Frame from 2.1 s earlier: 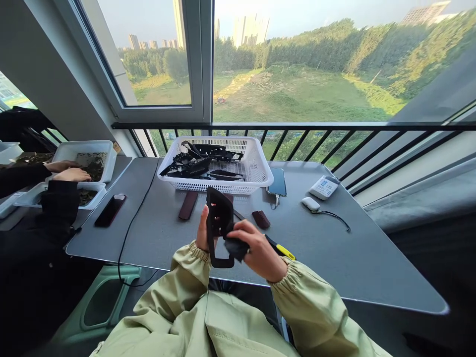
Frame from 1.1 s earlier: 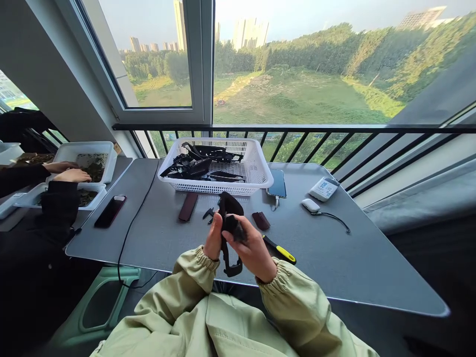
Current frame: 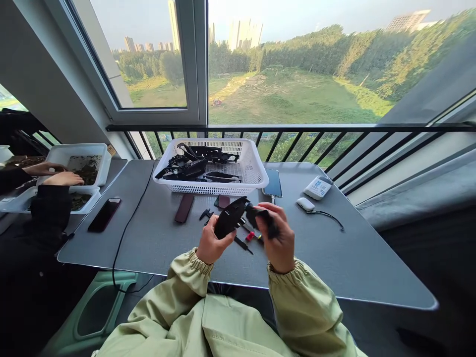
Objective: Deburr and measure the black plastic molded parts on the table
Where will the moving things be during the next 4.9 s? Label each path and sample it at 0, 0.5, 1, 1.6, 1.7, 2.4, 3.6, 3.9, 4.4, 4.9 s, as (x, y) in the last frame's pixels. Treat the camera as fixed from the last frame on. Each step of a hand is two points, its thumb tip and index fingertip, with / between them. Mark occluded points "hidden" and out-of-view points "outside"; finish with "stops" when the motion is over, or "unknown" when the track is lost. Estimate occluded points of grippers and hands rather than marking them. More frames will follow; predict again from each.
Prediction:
black plastic molded frame part: (231, 218) (228, 219) (233, 222) (231, 220) (230, 225) (233, 226) (225, 217) (227, 226) (229, 235) (229, 235)
black folded sandpaper piece: (264, 221) (240, 240) (254, 224) (256, 220) (248, 233) (258, 214) (258, 224) (257, 221) (263, 216) (261, 220)
left hand: (237, 231)/(227, 227) (235, 234)/(226, 228) (238, 234)/(228, 230) (235, 234)/(227, 229) (236, 237)/(228, 232) (236, 241)/(229, 235) (232, 229)/(224, 225) (235, 231)/(227, 224) (229, 232)/(229, 222) (228, 229)/(228, 221)
right hand: (254, 217)/(249, 212) (243, 234)/(227, 227) (253, 226)/(240, 215) (254, 221)/(242, 215) (247, 228)/(235, 223) (255, 215)/(247, 212) (251, 219)/(244, 217) (250, 213)/(243, 210) (252, 211)/(252, 214) (252, 214)/(250, 214)

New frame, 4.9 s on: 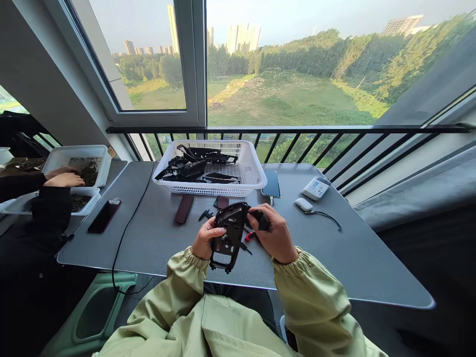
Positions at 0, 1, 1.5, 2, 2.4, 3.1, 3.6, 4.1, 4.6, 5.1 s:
black plastic molded frame part: (229, 235) (227, 235) (221, 226) (220, 224) (225, 227) (225, 227) (223, 226) (222, 226) (229, 236) (232, 231)
black folded sandpaper piece: (260, 220) (263, 221) (256, 234) (258, 238) (249, 236) (248, 233) (246, 236) (241, 239) (247, 232) (251, 231)
left hand: (227, 229)/(228, 221) (224, 228)/(226, 221) (222, 225)/(220, 217) (223, 222)/(219, 219) (221, 221)/(222, 223) (219, 219)/(221, 221) (216, 218)/(219, 220) (218, 218)/(219, 224) (230, 226)/(231, 228) (229, 225)/(236, 224)
right hand: (251, 214)/(249, 214) (253, 214)/(247, 212) (242, 226)/(238, 227) (242, 231)/(239, 230) (238, 226)/(232, 225) (235, 224)/(231, 222) (236, 226)/(230, 225) (231, 229)/(226, 230) (236, 223)/(232, 221) (242, 224)/(235, 220)

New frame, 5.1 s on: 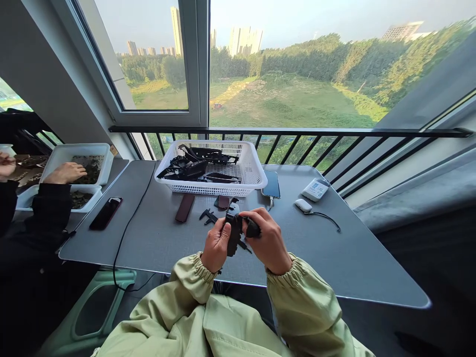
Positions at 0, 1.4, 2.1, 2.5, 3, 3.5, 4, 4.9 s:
black plastic molded frame part: (233, 228) (231, 227) (225, 230) (221, 228) (224, 232) stops
black folded sandpaper piece: (251, 228) (248, 238) (234, 256) (236, 255) (241, 254) (242, 255) (250, 244) (249, 245)
left hand: (230, 222)/(236, 222) (227, 219)/(232, 226) (221, 214)/(225, 220) (216, 210)/(219, 218) (217, 212)/(224, 216) (218, 211)/(223, 216) (212, 209)/(221, 221) (215, 209)/(220, 220)
right hand: (243, 221)/(236, 218) (244, 233)/(231, 229) (239, 252)/(220, 247) (234, 245)/(222, 244) (232, 245)/(222, 242) (233, 245)/(223, 244) (237, 236)/(233, 235) (243, 232)/(236, 231)

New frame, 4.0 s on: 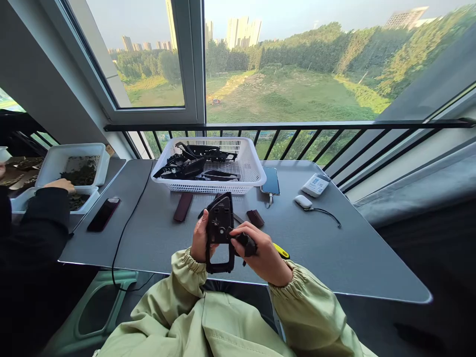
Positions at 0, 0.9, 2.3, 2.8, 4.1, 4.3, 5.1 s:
black plastic molded frame part: (220, 232) (222, 232) (230, 243) (221, 231) (214, 228) (214, 227) (209, 224)
black folded sandpaper piece: (247, 244) (246, 245) (270, 215) (256, 242) (234, 257) (233, 254) (228, 271)
left hand: (209, 209)/(218, 220) (211, 209)/(217, 219) (221, 218)/(229, 225) (209, 208)/(218, 219) (210, 208)/(210, 212) (206, 205)/(208, 209) (197, 202)/(201, 204)
right hand: (234, 236)/(230, 235) (240, 232)/(233, 231) (255, 209)/(253, 211) (243, 229)/(240, 229) (224, 249)/(217, 249) (225, 247)/(219, 249) (221, 264)/(213, 265)

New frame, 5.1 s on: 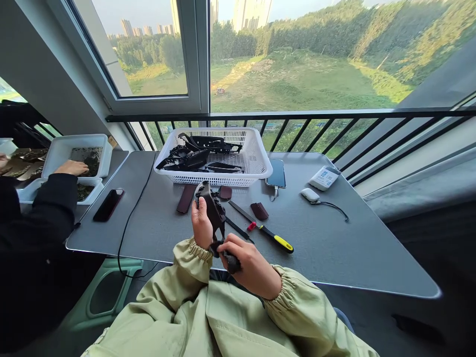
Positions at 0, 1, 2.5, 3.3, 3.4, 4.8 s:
black plastic molded frame part: (213, 215) (214, 214) (219, 217) (206, 215) (206, 216) (216, 237)
black folded sandpaper piece: (231, 262) (242, 253) (254, 249) (254, 209) (247, 201) (246, 196)
black measuring caliper: (234, 226) (234, 226) (234, 226) (234, 226) (234, 226) (243, 217)
left hand: (200, 194)/(204, 196) (197, 194)/(204, 208) (204, 195)/(212, 214) (190, 195)/(200, 210) (190, 197)/(200, 210) (216, 214)/(218, 220)
right hand: (225, 254)/(216, 256) (232, 245)/(226, 242) (235, 238)/(232, 240) (245, 207)/(246, 204) (243, 203)/(245, 195) (246, 223)/(241, 212)

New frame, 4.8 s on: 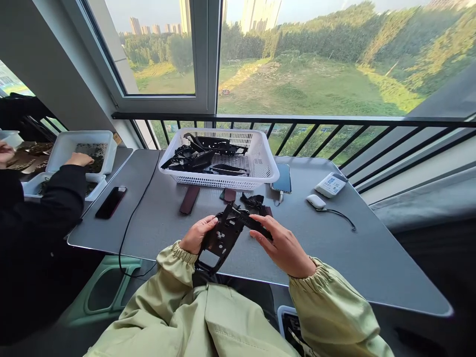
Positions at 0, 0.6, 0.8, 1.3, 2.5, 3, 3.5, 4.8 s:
black plastic molded frame part: (220, 241) (221, 242) (221, 241) (221, 242) (220, 208) (216, 232) (218, 211) (207, 212)
left hand: (221, 217)/(222, 224) (222, 218)/(219, 227) (222, 219)/(220, 227) (223, 220)/(220, 227) (218, 221)/(212, 210) (211, 213)/(231, 215) (226, 230)/(225, 217) (232, 226)/(223, 213)
right hand: (251, 228)/(246, 216) (251, 230)/(249, 214) (251, 231)/(248, 215) (250, 231)/(248, 216) (257, 223)/(254, 213) (243, 229)/(241, 218) (257, 230)/(258, 218) (254, 233)/(254, 218)

